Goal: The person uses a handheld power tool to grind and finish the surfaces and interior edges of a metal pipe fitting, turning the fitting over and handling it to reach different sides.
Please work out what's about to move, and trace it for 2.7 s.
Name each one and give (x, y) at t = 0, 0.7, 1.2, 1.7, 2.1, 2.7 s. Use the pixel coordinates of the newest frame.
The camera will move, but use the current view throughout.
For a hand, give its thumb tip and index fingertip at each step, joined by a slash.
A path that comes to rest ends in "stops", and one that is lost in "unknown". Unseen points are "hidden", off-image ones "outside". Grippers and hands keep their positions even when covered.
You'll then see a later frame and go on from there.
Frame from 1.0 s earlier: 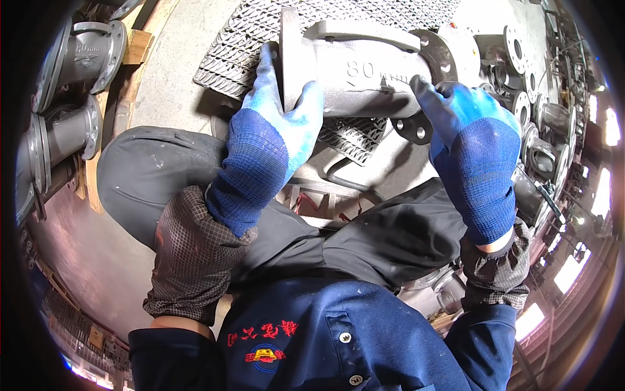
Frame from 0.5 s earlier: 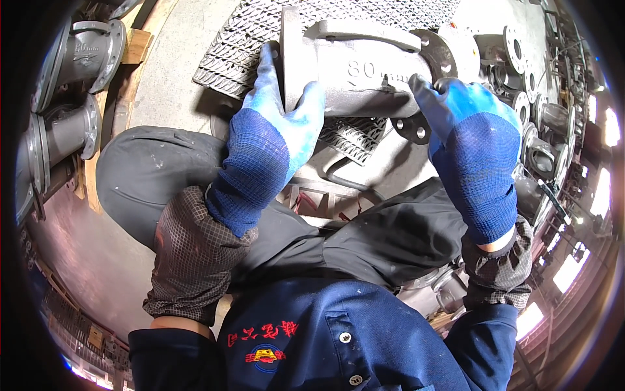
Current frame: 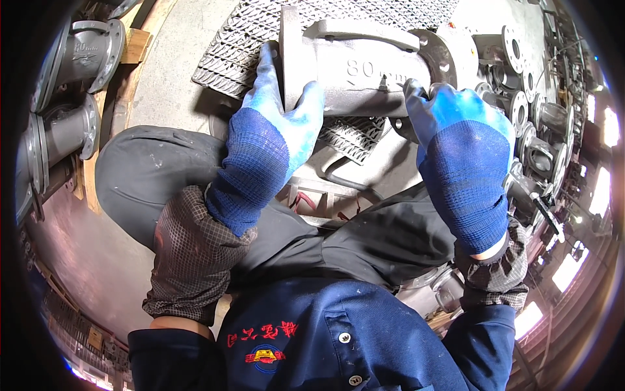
small flat scraper blade: hidden (398, 95) (393, 91) (389, 90) (386, 105) (483, 109)
left hand: (315, 89)/(268, 59) (313, 89)/(268, 63) (315, 90)/(270, 61) (311, 89)/(284, 63) (314, 93)/(272, 65) (304, 86)/(266, 57)
right hand: (437, 123)/(422, 98) (419, 138)/(410, 111) (409, 133)/(399, 109) (402, 136)/(395, 108) (415, 149)/(403, 110) (481, 132)/(496, 106)

